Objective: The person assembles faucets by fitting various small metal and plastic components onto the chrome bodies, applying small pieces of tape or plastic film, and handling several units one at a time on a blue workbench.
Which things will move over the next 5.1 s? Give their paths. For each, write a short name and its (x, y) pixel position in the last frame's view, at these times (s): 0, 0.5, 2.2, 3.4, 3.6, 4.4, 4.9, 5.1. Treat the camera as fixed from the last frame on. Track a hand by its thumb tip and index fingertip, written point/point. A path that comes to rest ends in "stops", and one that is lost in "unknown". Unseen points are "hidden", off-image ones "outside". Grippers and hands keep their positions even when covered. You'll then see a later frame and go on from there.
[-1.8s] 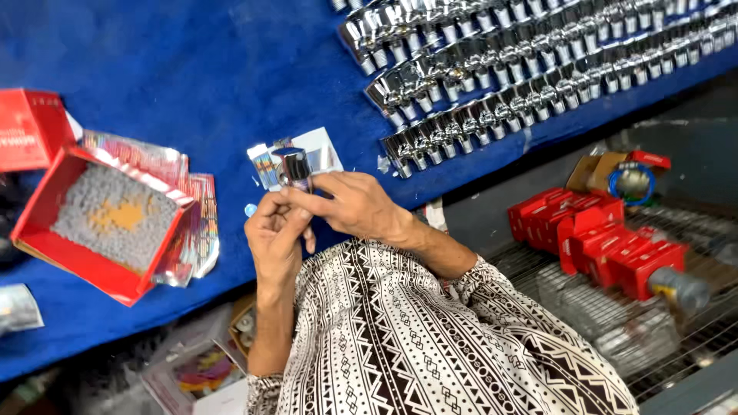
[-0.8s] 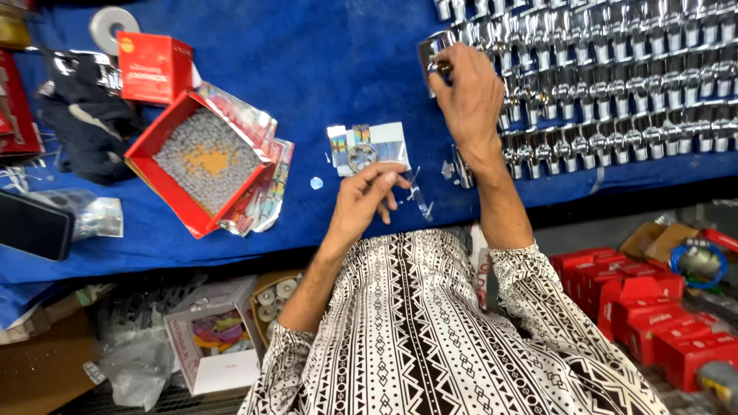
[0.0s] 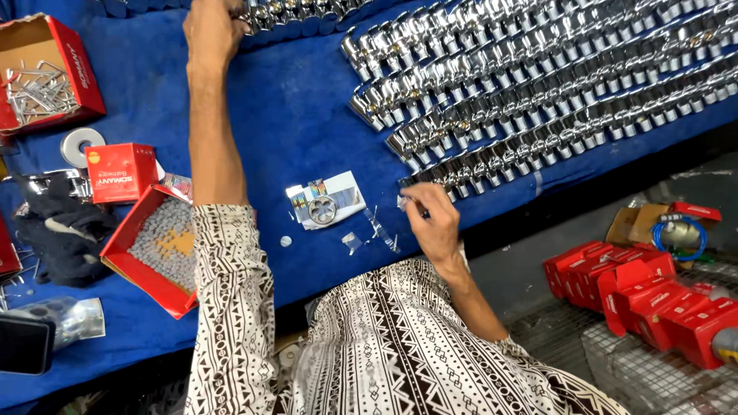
chrome faucet: (239, 14) (234, 99) (312, 248) (316, 240) (313, 230) (340, 239) (335, 249) (334, 253)
left hand: (241, 24)/(237, 10) (235, 123)/(219, 115) (299, 245)/(302, 234) (294, 245)/(301, 230) (292, 239)/(305, 224) (169, 248)/(161, 247) (130, 263)/(128, 262) (154, 258)/(151, 253)
right hand: (407, 197)/(404, 188) (401, 204)/(396, 196) (351, 45)/(356, 34) (358, 128)/(347, 105) (333, 228)/(313, 208) (339, 260)/(336, 235) (338, 271)/(331, 246) (338, 277)/(329, 246)

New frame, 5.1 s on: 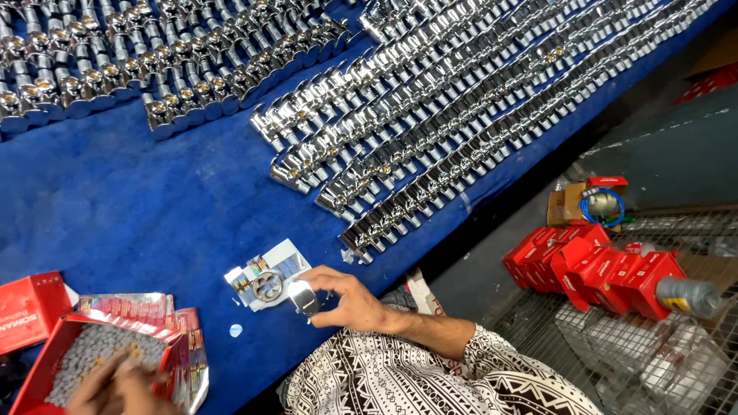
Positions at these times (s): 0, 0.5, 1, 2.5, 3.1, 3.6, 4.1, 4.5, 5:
chrome faucet: (304, 299) (311, 288) (309, 283) (297, 276) (316, 298) (306, 288) (305, 292) (302, 318) (302, 315)
left hand: (121, 356)/(116, 352) (244, 304)/(245, 291) (262, 304)/(256, 296) (293, 295)/(285, 288) (310, 321)/(310, 305) (299, 306)/(302, 290) (299, 306)/(302, 292) (276, 323)/(301, 290) (298, 326)/(287, 310)
right hand: (315, 321)/(297, 293) (316, 304)/(304, 279) (315, 301)/(301, 273) (298, 297)/(302, 272) (315, 322)/(318, 292) (309, 314)/(309, 287) (307, 315)/(305, 284) (318, 342)/(313, 316) (308, 313)/(297, 302)

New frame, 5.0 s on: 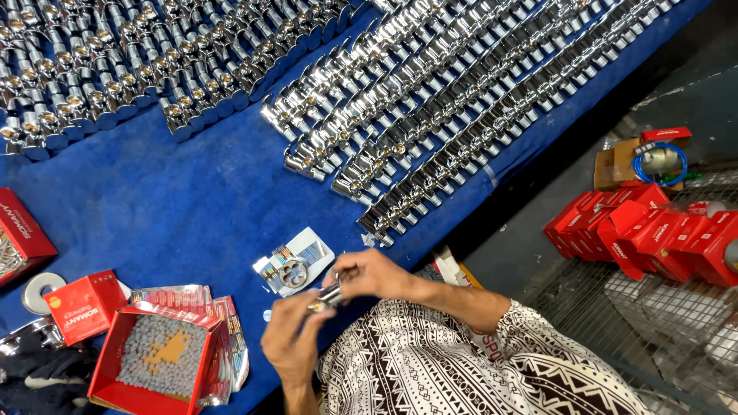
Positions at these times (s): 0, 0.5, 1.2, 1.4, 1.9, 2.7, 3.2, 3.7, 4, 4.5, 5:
chrome faucet: (330, 296) (321, 282) (327, 279) (307, 273) (261, 276) (255, 258) (261, 249) (255, 255) (261, 252) stops
left hand: (326, 306)/(313, 293) (322, 295)/(313, 280) (328, 298)/(330, 279) (315, 289)/(328, 281) (275, 292)/(281, 276) (272, 267)/(276, 255) (277, 264)/(282, 249) (270, 270)/(278, 256) (275, 270)/(283, 255) (275, 264)/(283, 247) (276, 263)/(283, 248)
right hand: (336, 294)/(325, 283) (338, 284)/(326, 270) (329, 280)/(320, 263) (320, 260)/(310, 250) (313, 240)/(304, 233) (294, 244)/(277, 237) (288, 247)/(274, 243) (284, 245)/(279, 244) (289, 243)/(271, 234) (289, 240)/(269, 233) (302, 237)/(286, 225)

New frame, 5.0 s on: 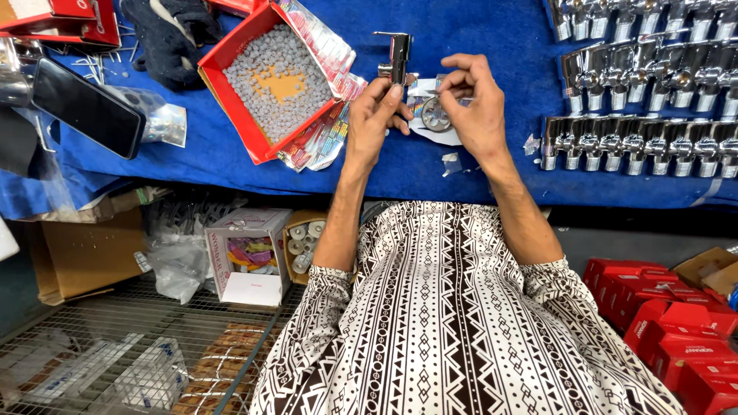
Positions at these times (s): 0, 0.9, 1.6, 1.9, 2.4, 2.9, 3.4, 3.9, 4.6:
chrome faucet: (398, 60) (454, 119) (437, 102) (439, 102) (440, 104) (455, 116) (457, 123) (472, 125) (487, 151)
small holographic sticker: (442, 88) hidden (459, 124) (455, 118) (459, 117) (453, 129) (455, 131) hidden hidden
left hand: (398, 88)/(410, 81) (451, 163)/(451, 149) (442, 141)/(444, 120) (443, 141)/(445, 120) (442, 142)/(445, 122) (445, 148)/(460, 144) (437, 144)/(468, 148) (465, 166)/(465, 138) (476, 172)/(479, 136)
right hand: (444, 90)/(447, 62) (467, 112)/(467, 102) (512, 137)/(478, 98) (511, 133)/(478, 95) (499, 122)/(476, 90) (459, 128)/(472, 90) (475, 131)/(476, 97) (479, 130)/(478, 113) (486, 155)/(482, 129)

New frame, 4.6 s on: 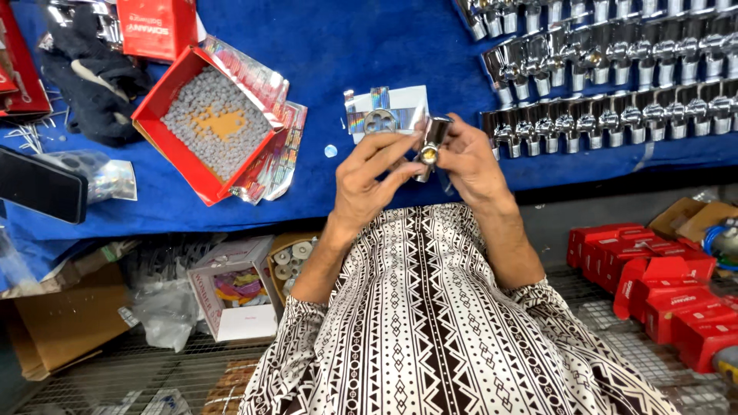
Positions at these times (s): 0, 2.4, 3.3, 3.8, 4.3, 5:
chrome faucet: hidden hidden hidden hidden outside (401, 137)
left hand: (422, 171)/(414, 136) (312, 58)/(305, 43) (253, 142)/(229, 136) unknown
right hand: (431, 151)/(424, 125) (437, 58)/(435, 37) (376, 151)/(371, 125) (385, 129)/(385, 110) (408, 121)/(412, 98) (422, 126)/(413, 125)

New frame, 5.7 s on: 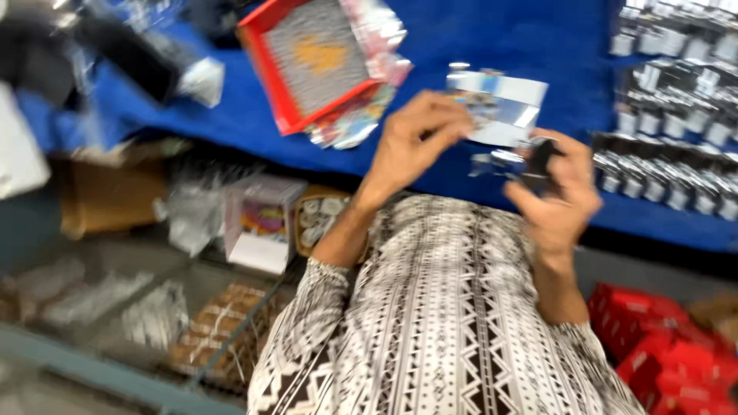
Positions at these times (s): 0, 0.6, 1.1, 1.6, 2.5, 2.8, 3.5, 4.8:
chrome faucet: (535, 165) (527, 162) (527, 157) (532, 153) (532, 155) (515, 166) (442, 82) (442, 18)
left hand: (458, 133)/(464, 125) (319, 48)/(308, 49) (412, 103)/(419, 94) (516, 163)/(523, 153) (511, 163)/(524, 131) (489, 177)/(503, 162) (434, 113)/(436, 100) (469, 73)/(463, 66)
right hand: (509, 183)/(532, 151) (509, 179)/(523, 151) (515, 176)/(532, 143) (504, 169)/(536, 152) (505, 168)/(543, 150) (490, 182)/(524, 163) (478, 103)/(482, 73) (489, 111)/(491, 92)

